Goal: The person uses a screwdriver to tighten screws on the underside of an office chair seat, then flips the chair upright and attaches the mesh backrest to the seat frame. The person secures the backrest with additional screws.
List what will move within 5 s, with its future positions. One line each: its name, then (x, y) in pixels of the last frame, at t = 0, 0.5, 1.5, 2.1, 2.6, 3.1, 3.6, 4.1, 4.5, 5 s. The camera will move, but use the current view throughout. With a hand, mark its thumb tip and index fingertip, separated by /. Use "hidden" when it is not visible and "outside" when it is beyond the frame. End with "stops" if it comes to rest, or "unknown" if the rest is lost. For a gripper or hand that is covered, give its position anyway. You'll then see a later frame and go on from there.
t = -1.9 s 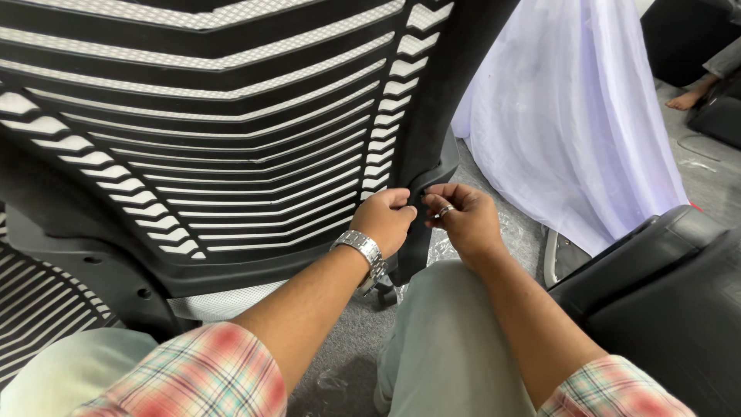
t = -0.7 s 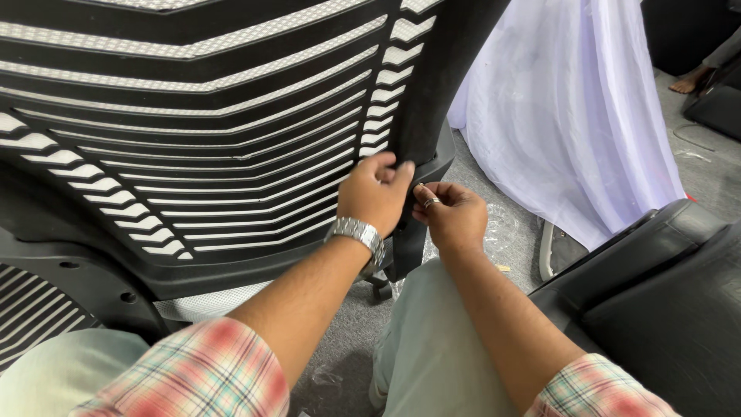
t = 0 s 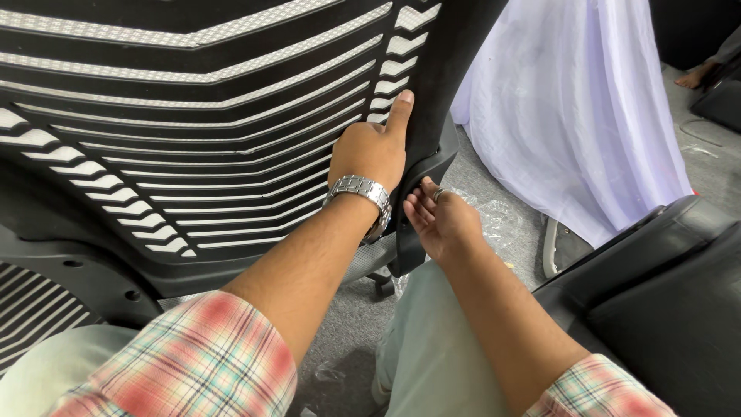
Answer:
left hand: (409, 96)/(395, 164) (403, 139)/(397, 172) (402, 190)/(396, 199) (400, 191)/(393, 197) (398, 190)/(393, 196) (421, 117)/(400, 160) (404, 65)/(398, 116) (402, 62)/(396, 116) (404, 63)/(399, 115) (408, 63)/(401, 114)

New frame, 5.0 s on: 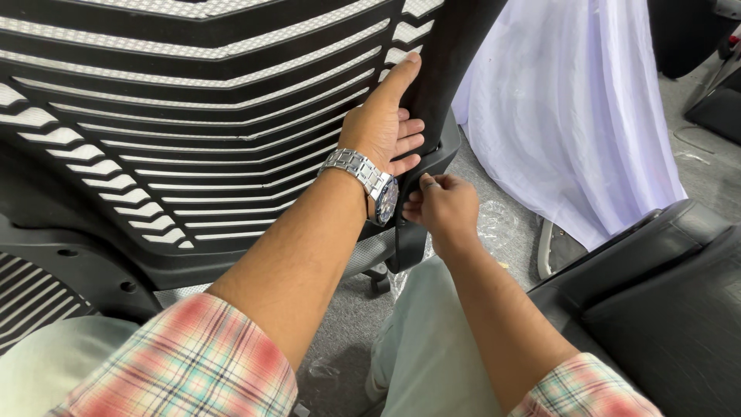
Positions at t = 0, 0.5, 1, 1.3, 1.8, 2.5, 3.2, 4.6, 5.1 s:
black-handled screwdriver: hidden hidden hidden hidden outside outside outside (489, 266) (456, 243)
left hand: (415, 58)/(403, 111) (413, 120)/(410, 141) (403, 179)/(402, 187) (422, 191)/(423, 200) (563, 275)/(554, 284) (670, 404)/(640, 415) (643, 392)/(629, 404) (404, 195)/(408, 201) (405, 177)/(417, 184)
right hand: (425, 174)/(419, 186) (433, 177)/(420, 189) (430, 189)/(416, 192) (457, 207)/(449, 199) (593, 324)/(573, 327) outside outside (487, 288)/(496, 255) (461, 270)/(469, 236)

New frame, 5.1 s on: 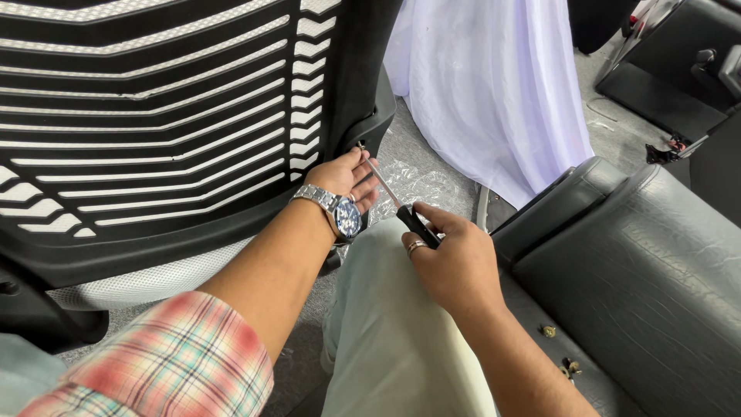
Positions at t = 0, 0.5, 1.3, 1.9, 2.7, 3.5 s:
left hand: (356, 149)/(368, 157) (358, 146)/(370, 152) (332, 137)/(344, 157) (326, 62)/(333, 126) (315, 52)/(323, 116) (316, 72)/(318, 143)
right hand: (409, 238)/(417, 205) (404, 231)/(415, 199) (406, 218)/(414, 197) (410, 220)/(411, 206) (404, 227)/(413, 207) (402, 227)/(415, 205)

